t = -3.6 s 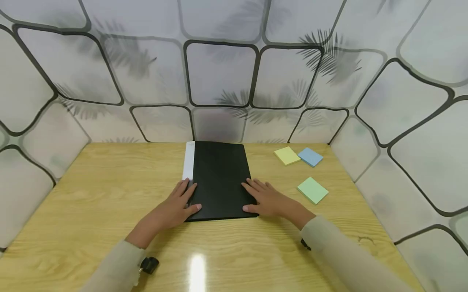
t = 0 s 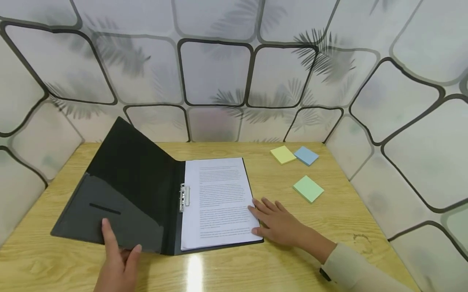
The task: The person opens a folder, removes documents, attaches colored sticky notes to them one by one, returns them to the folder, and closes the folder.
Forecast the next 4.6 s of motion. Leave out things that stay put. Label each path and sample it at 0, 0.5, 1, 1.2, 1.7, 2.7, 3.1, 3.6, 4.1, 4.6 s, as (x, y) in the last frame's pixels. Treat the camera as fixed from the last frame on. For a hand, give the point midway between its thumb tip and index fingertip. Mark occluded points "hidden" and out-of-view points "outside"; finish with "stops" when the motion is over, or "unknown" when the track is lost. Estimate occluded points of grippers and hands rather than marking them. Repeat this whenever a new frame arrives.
left hand: (123, 232) (113, 240) (131, 237) (158, 218) (184, 192) (185, 196) (184, 192) (183, 194) (184, 176) (187, 172)

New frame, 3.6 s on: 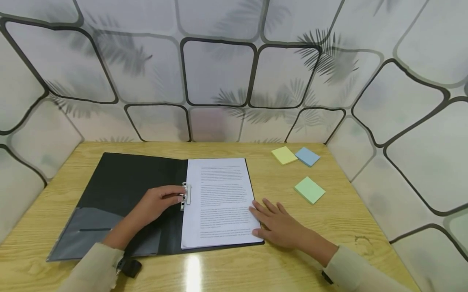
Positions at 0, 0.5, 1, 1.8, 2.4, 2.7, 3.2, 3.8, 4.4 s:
black clip folder: (161, 205) (161, 204) (162, 204) (162, 204) (162, 204) (162, 204) (159, 201) (153, 198) (107, 184)
left hand: (184, 195) (186, 176) (188, 172) (165, 186) (112, 235) (112, 242) (126, 227) (117, 221) (55, 206)

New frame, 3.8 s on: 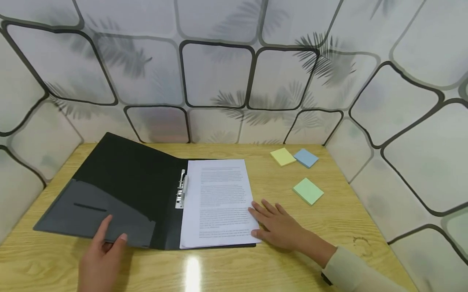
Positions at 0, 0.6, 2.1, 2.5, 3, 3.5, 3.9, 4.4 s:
black clip folder: (152, 199) (106, 185) (76, 172) stops
left hand: (116, 223) (54, 207) unknown

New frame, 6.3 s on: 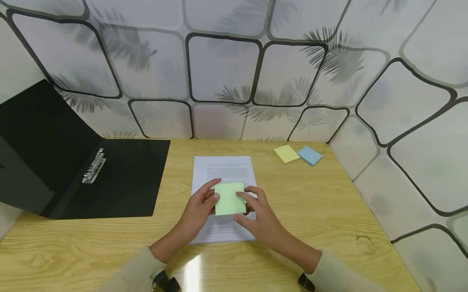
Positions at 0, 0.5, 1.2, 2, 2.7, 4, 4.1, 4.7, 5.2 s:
green sticky note pad: (230, 199) (228, 203) (230, 211) (229, 216) (223, 221) (136, 238) (136, 237) (134, 231) (134, 231)
single green sticky note: hidden hidden hidden (232, 203) (236, 196) (252, 186) (252, 186) (247, 188) (227, 203)
left hand: (220, 186) (219, 189) (223, 195) (225, 200) (218, 206) (130, 226) (130, 226) (158, 206) (216, 197)
right hand: (235, 204) (237, 210) (240, 205) (239, 204) (244, 194) (259, 184) (258, 184) (253, 186) (235, 204)

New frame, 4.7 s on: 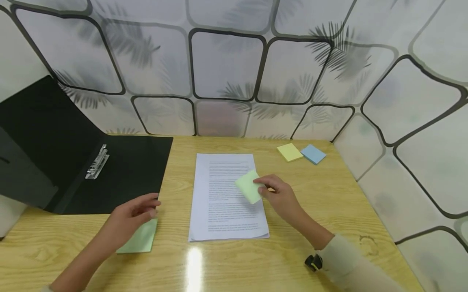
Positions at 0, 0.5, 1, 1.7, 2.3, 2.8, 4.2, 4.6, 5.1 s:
single green sticky note: (249, 187) (229, 201) (224, 203) (229, 205) (217, 206) (213, 209) (213, 211) stops
left hand: (160, 203) (218, 195) (219, 196) (221, 191) (209, 194) (205, 199) (205, 200) (200, 202) (200, 204)
right hand: (255, 185) (236, 203) (233, 211) (237, 195) (228, 195) (223, 200) (225, 196) (225, 197) (243, 185)

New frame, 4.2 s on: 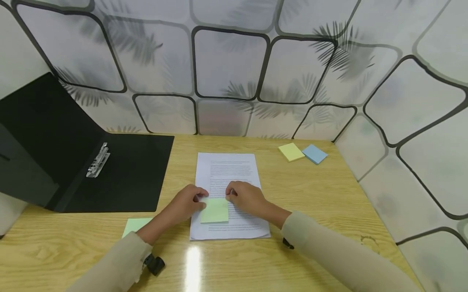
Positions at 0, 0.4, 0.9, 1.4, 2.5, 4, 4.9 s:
blue sticky note pad: (315, 154) (315, 154) (315, 154) (312, 154) (315, 154) (234, 193) (231, 200)
left hand: (207, 199) (202, 202) (201, 204) (202, 204) (203, 205) (225, 188) (220, 183)
right hand: (226, 196) (226, 196) (245, 184) (303, 155) (317, 154) (235, 192) (237, 204)

